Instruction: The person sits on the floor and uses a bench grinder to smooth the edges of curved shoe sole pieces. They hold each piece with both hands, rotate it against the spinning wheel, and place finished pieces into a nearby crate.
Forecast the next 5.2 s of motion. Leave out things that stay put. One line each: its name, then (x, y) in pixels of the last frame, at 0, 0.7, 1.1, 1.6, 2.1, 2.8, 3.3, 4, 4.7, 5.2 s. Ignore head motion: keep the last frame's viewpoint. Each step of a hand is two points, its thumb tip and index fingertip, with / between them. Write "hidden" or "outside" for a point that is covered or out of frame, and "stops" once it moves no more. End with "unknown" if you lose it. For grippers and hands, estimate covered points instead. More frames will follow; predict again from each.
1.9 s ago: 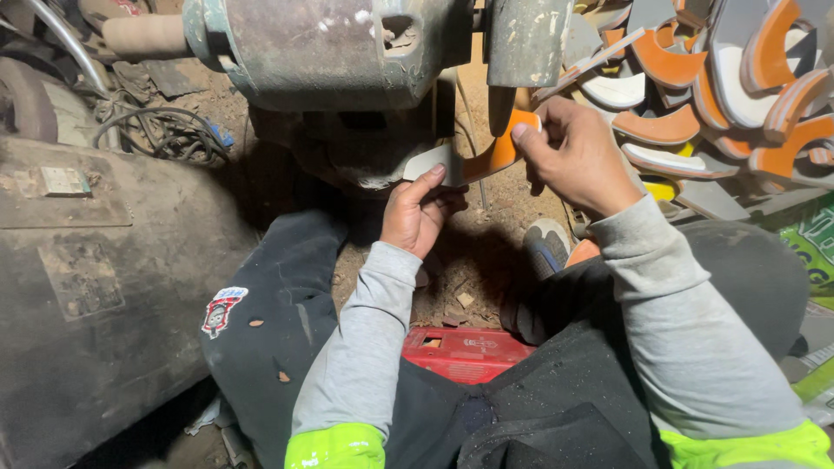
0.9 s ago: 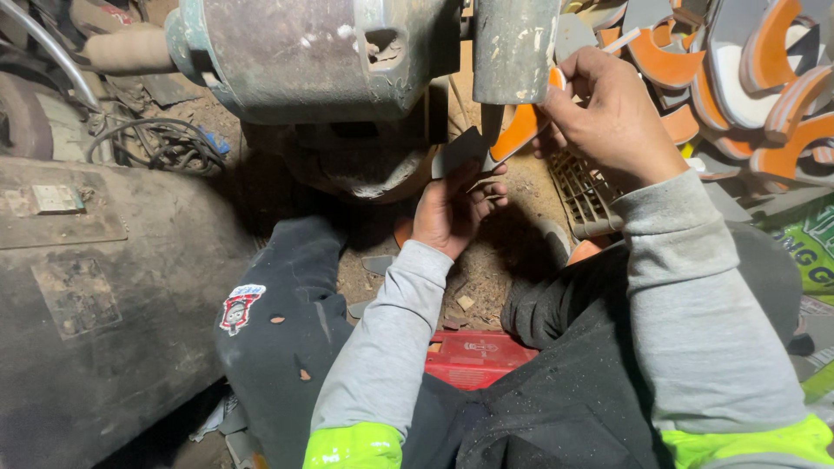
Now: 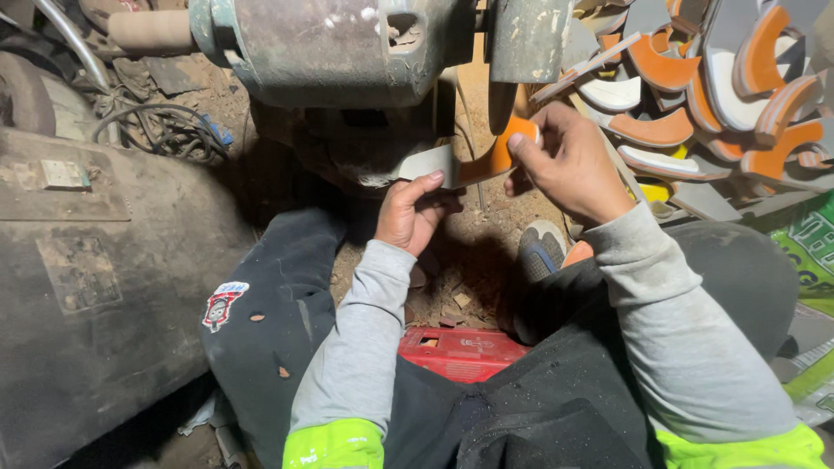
orange and gray curved sole piece: (470, 167) (498, 143) (498, 140) (472, 161) (474, 171) (483, 153) (469, 167) (509, 142) (495, 141) (464, 167)
left hand: (433, 174)/(446, 167) (461, 158)/(479, 150) (463, 156)/(481, 149) (436, 171)/(447, 160) (451, 192)/(455, 167) (449, 160)/(463, 149) (439, 167)/(448, 157) (466, 157)/(486, 152) (456, 157)/(474, 155) (427, 163)/(430, 164)
right hand: (515, 138)/(524, 145) (550, 102)/(550, 112) (544, 96)/(552, 104) (515, 136)/(528, 144) (519, 190)/(510, 170) (532, 130)/(536, 140) (514, 154)/(527, 160) (563, 100)/(572, 97) (540, 102)/(553, 106) (510, 162)/(522, 162)

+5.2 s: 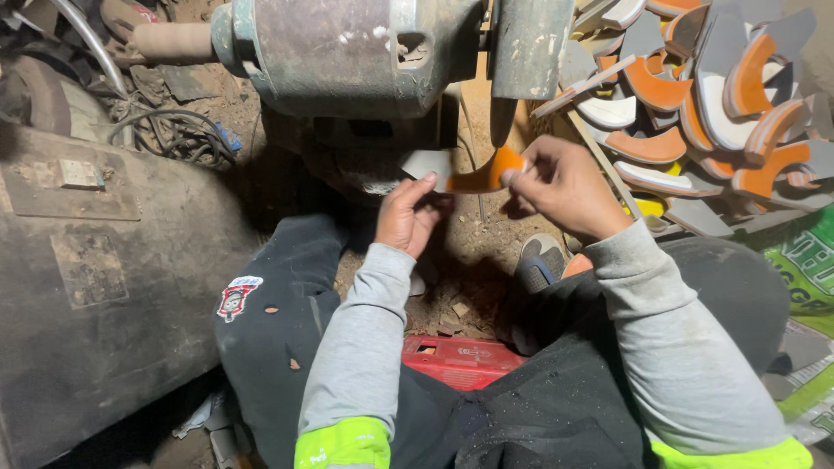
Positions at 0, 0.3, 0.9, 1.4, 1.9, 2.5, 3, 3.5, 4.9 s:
orange and gray curved sole piece: (464, 180) (460, 180) (470, 173) (453, 190) (472, 202) (494, 159) (471, 172) (463, 192) (814, 40)
left hand: (428, 175)/(431, 176) (431, 176)/(428, 161) (442, 172)/(445, 178) (423, 179)/(428, 175) (459, 212)/(454, 187) (447, 169)/(459, 155) (432, 166)/(442, 160) (420, 185)/(413, 169) (482, 268)/(467, 256)
right hand: (507, 176)/(520, 176) (502, 204)/(505, 197) (516, 155)/(527, 164) (498, 193)/(508, 198) (508, 228)/(497, 209) (542, 121)/(551, 116) (519, 144)/(530, 140) (530, 178)/(528, 179) (811, 66)/(832, 39)

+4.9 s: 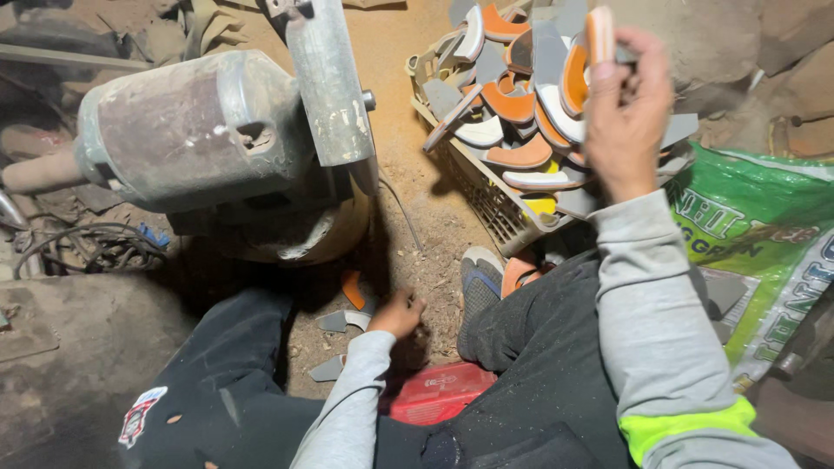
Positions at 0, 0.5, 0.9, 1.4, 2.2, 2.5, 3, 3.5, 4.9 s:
orange and gray curved sole piece: (601, 46) (570, 79) (533, 62) (585, 83) stops
white and gray curved sole piece: (349, 319) (349, 319) (345, 327) (379, 299) (412, 196) (406, 195) (408, 204) (415, 204) (402, 201)
left hand: (429, 296)/(414, 287) (349, 308)/(348, 300) (353, 318)/(359, 297) (405, 297)/(390, 284) (474, 238)/(480, 238) (472, 222)/(479, 226) (472, 242)/(465, 240) (471, 226)/(477, 233) (482, 223)/(464, 201)
right hand: (604, 66)/(611, 43) (566, 110)/(584, 79) (546, 83)/(549, 65) (436, 204)/(436, 178) (410, 159)/(413, 158) (398, 150)/(400, 145) (407, 164)/(403, 166) (394, 142)/(400, 140) (408, 201)/(400, 174)

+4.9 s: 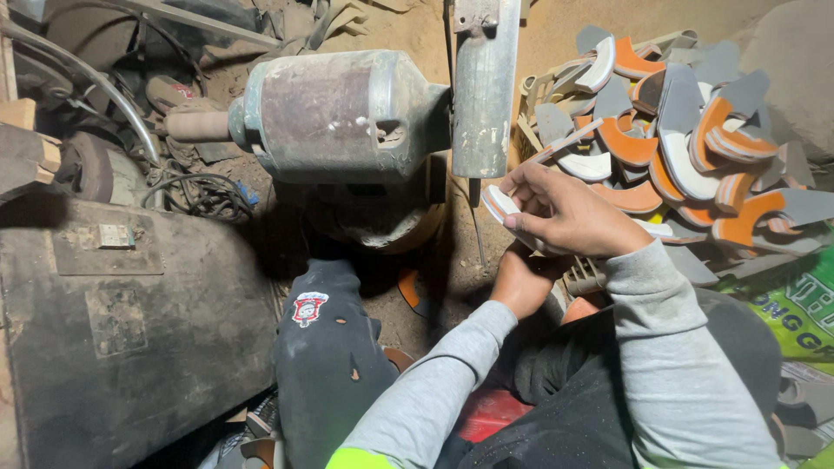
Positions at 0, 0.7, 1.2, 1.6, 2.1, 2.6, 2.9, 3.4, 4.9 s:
white and gray curved sole piece: (519, 227) (515, 226) (508, 226) (502, 216) (501, 211) (498, 208) (501, 220) (525, 237) (501, 201)
left hand: (571, 259)/(555, 232) (547, 275)/(552, 255) (530, 265)/(536, 253) (514, 253)/(521, 255) (503, 240)/(519, 242) (501, 232)/(514, 239) (511, 253)/(514, 255) (548, 282)/(534, 261) (494, 217)/(511, 222)
right hand: (508, 222)/(504, 194) (497, 207)/(509, 197) (502, 190)/(506, 182) (501, 181)/(507, 166) (504, 169)/(512, 160) (500, 166)/(511, 158) (505, 180)/(508, 169) (523, 208)/(498, 190) (513, 162)/(513, 153)

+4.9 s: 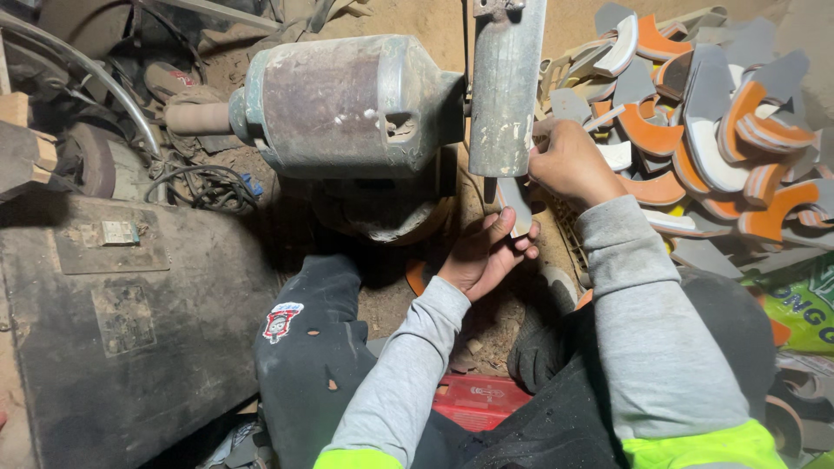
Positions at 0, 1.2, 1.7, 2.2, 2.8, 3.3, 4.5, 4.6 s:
white and gray curved sole piece: (513, 193) (551, 242) (535, 234) (515, 191) (525, 191) (522, 210) (513, 196) (513, 198)
left hand: (508, 210)/(524, 216) (570, 291)/(536, 279) (555, 282)/(573, 260) (581, 243)/(589, 230) (589, 229)/(601, 215) (550, 251)/(561, 225) (524, 212)/(521, 214) (529, 222)/(529, 214)
right hand: (527, 151)/(526, 141) (560, 202)/(534, 197) (543, 220)/(546, 203) (526, 204)/(523, 166) (529, 197)/(529, 168) (515, 174)/(521, 147) (512, 134)/(527, 128) (512, 143)/(524, 134)

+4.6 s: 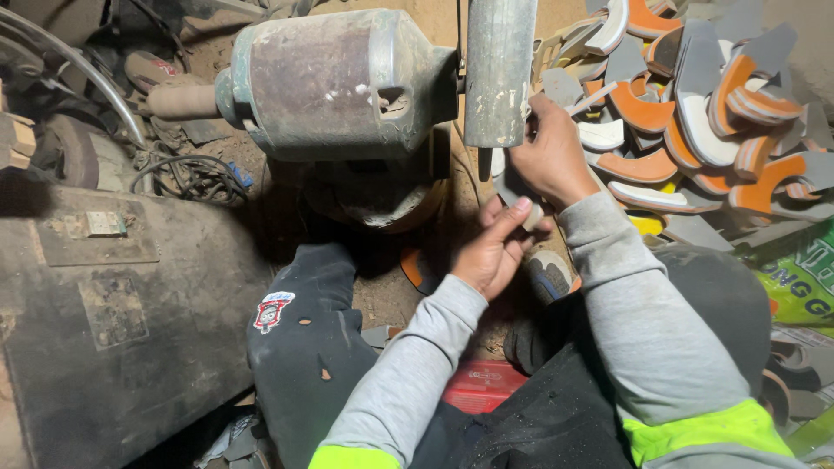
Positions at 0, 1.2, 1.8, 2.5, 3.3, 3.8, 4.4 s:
white and gray curved sole piece: (507, 179) (506, 178) (506, 169) (519, 204) (518, 172) (513, 169) (513, 184)
left hand: (523, 201)/(523, 195) (523, 204)/(530, 202) (518, 181)/(527, 183) (517, 251)/(516, 237) (581, 244)/(590, 218) (585, 228)/(591, 215) (545, 220)/(548, 202)
right hand: (504, 123)/(516, 114) (508, 125)/(516, 125) (502, 112)/(506, 112) (536, 182)/(521, 176) (526, 183)/(527, 141) (529, 184)/(513, 142) (508, 159)/(515, 145)

